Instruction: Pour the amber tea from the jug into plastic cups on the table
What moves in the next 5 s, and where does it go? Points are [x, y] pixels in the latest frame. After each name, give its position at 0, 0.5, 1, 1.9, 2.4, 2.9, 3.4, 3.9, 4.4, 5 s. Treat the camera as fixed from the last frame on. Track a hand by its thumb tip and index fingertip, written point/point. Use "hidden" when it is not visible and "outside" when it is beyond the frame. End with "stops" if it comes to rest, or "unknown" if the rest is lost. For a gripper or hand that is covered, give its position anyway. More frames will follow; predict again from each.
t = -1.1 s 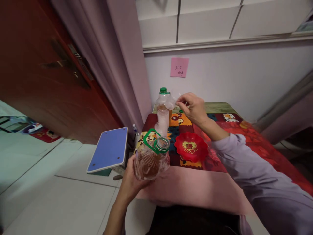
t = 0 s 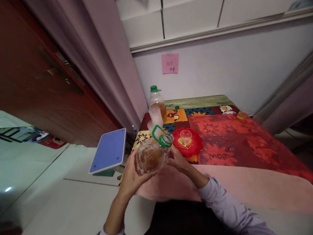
left hand: [153, 171]/[140, 148] [115, 170]/[126, 164] [128, 161]/[139, 155] [133, 157]/[136, 155] [136, 155]/[137, 152] [137, 153]/[138, 151] stops
right hand: [166, 161]/[159, 140] [170, 148]/[161, 140] [176, 143]/[167, 133] [176, 140]/[166, 138] [176, 139]/[167, 139] [177, 139]/[168, 139] stops

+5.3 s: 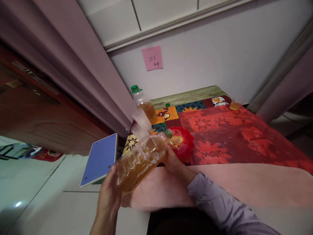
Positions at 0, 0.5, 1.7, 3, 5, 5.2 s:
open clear tea jug with green handle: [142, 162] [142, 162] [142, 162] [121, 174] hidden [126, 172]
left hand: [118, 164]/[121, 162] [118, 164]/[121, 162] [118, 164]/[121, 162] [139, 187]/[131, 177] unknown
right hand: [164, 142]/[155, 143] [164, 142]/[155, 143] [164, 142]/[155, 143] [121, 174]/[125, 149] [216, 101]/[225, 95] [193, 108]/[194, 103]

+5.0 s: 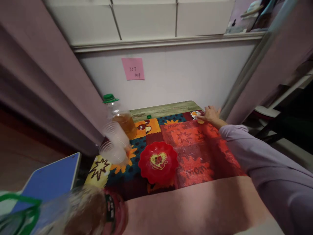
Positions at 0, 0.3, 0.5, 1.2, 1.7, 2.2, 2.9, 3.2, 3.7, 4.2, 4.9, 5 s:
open clear tea jug with green handle: hidden [86, 222] [92, 215] [95, 217] [95, 215] [93, 213] [83, 224] [80, 223] [106, 206] [108, 209] [116, 195] [116, 194]
clear plastic cup: hidden hidden [107, 139] [111, 134] [106, 118] [161, 159] stops
right hand: [197, 116]/[203, 111] [177, 123]/[177, 118] [136, 151]/[135, 151] [116, 136]/[118, 137] [113, 123]/[115, 121] [165, 163]/[163, 162] [106, 229]/[108, 191] outside/[111, 192] outside/[108, 207] outside/[106, 198] [116, 219]/[118, 189] [117, 218]/[118, 187]

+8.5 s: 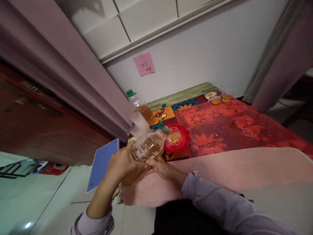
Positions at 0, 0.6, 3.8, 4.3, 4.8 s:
open clear tea jug with green handle: [143, 155] [143, 153] hidden [124, 169] [124, 168]
right hand: [145, 163]/[145, 151] [145, 161]/[146, 149] [193, 100]/[196, 95] [138, 134]/[135, 131] [140, 135]/[141, 135]

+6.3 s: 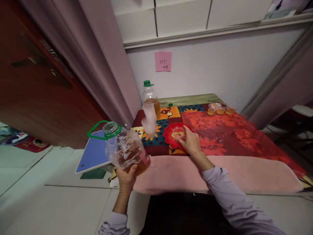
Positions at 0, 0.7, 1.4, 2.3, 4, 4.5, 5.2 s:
open clear tea jug with green handle: [126, 149] [125, 151] [122, 149] [147, 142] [146, 155] [147, 152] [149, 150]
left hand: [136, 162]/[126, 155] [136, 162]/[127, 156] [133, 161]/[122, 152] [152, 156]/[133, 143] [140, 176]/[123, 156] [140, 172]/[123, 151] [145, 168]/[126, 147]
right hand: [178, 137]/[183, 126] [179, 134]/[184, 122] [141, 172]/[144, 148] [153, 164]/[149, 146] [166, 144]/[159, 133] [169, 142]/[162, 132] [172, 139]/[167, 131]

